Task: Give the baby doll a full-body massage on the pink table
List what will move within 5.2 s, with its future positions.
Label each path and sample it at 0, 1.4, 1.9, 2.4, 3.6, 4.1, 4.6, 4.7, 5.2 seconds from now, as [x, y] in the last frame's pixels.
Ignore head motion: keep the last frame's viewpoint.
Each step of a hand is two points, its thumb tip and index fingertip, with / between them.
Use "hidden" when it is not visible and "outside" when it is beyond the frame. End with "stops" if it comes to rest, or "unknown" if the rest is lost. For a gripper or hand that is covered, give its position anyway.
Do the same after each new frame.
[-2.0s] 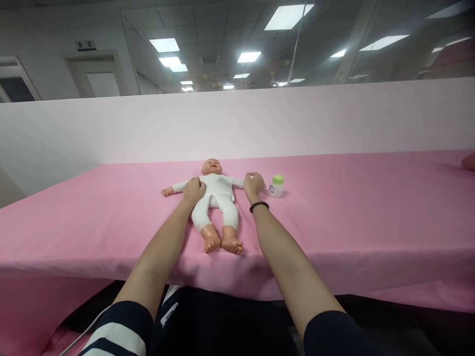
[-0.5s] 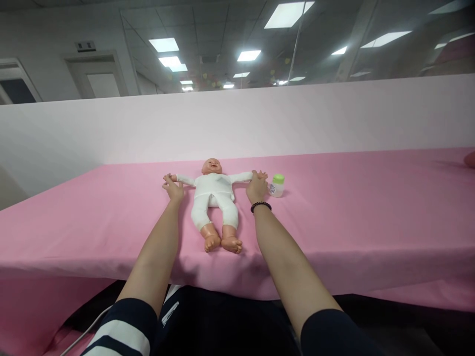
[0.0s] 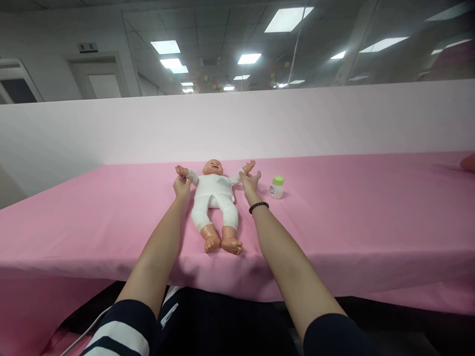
left hand: [191, 179]/[185, 172] [197, 186]/[198, 178] unknown
right hand: [242, 173]/[256, 169] [228, 183]/[227, 177] [241, 176]/[243, 173] [235, 180]/[238, 172] [234, 180]/[237, 171] [237, 175]/[243, 168] [239, 174]/[243, 171] [226, 184]/[227, 176] [243, 171]/[245, 170]

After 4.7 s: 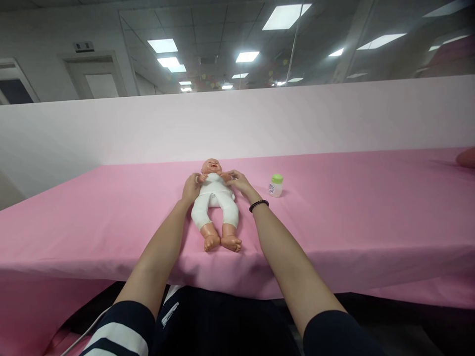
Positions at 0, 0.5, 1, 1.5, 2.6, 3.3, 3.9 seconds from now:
left hand: [200, 183]/[200, 176] [190, 178]/[183, 173] [188, 176]/[182, 169] [198, 179]/[197, 171] [203, 184]/[205, 175] [175, 184]/[169, 184] [171, 180]/[169, 181]
right hand: [226, 183]/[226, 175] [242, 170]/[244, 169] [241, 169]/[244, 167] [229, 175]/[231, 169] [222, 180]/[224, 174] [254, 175]/[254, 173] [263, 175]/[260, 173]

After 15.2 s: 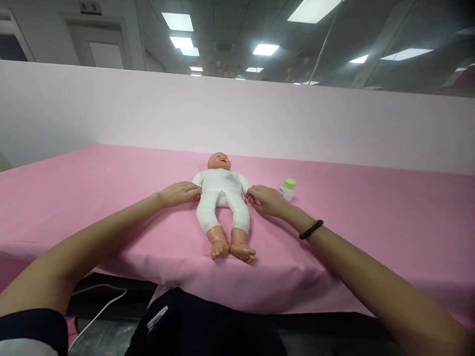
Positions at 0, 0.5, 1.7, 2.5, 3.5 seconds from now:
baby doll with white body: [222, 190] [221, 193] [222, 193] [224, 209] [222, 188]
left hand: [197, 198]/[198, 200] [197, 156]/[200, 154] [198, 191]/[197, 197] [202, 168]/[198, 170] [194, 175]/[196, 175]
right hand: [252, 199]/[250, 199] [248, 162]/[249, 161] [251, 198]/[239, 193] [241, 174]/[241, 177] [252, 175]/[250, 172]

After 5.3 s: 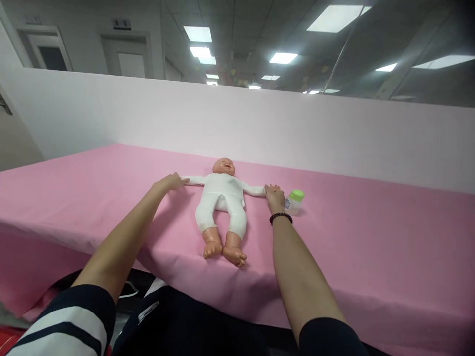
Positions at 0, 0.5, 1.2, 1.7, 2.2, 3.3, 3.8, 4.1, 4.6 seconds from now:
left hand: [192, 180]/[181, 182] [219, 251]/[206, 252] [193, 210]/[184, 199] [217, 183]/[217, 175] [180, 227]/[168, 214] [186, 211]/[177, 201] [216, 188]/[213, 179] [188, 232]/[182, 223] [215, 185]/[215, 177]

